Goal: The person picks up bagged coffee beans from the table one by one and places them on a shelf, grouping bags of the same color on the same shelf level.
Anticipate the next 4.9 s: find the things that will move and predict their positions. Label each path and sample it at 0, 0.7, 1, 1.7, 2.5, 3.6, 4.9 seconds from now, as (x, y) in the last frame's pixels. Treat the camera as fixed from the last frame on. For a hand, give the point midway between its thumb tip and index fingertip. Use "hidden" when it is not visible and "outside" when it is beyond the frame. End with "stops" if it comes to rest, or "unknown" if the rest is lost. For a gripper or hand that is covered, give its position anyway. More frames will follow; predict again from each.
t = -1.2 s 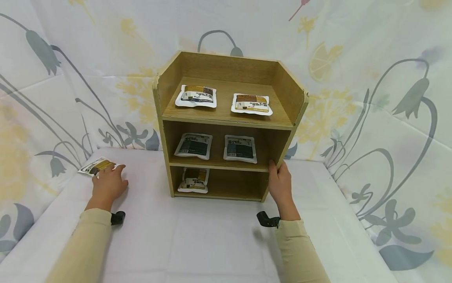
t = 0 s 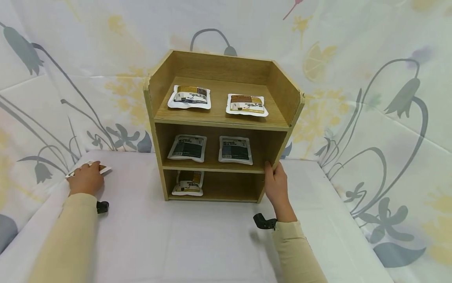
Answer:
white and yellow-brown coffee bag: (89, 169) (90, 177) (96, 175) (104, 178) (112, 189) (136, 201) (183, 202)
left hand: (103, 169) (106, 176) (108, 175) (111, 177) (116, 189) (140, 195) (188, 201)

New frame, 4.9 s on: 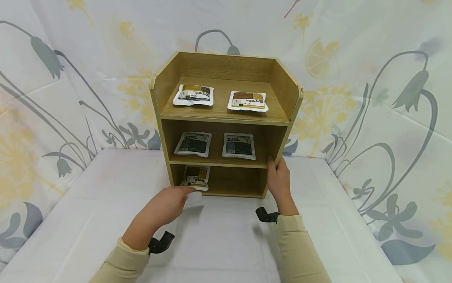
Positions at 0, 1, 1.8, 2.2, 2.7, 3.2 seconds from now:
white and yellow-brown coffee bag: (187, 194) (215, 189) (228, 184) (232, 180) stops
left hand: (193, 194) (219, 187) (232, 185) (237, 184) stops

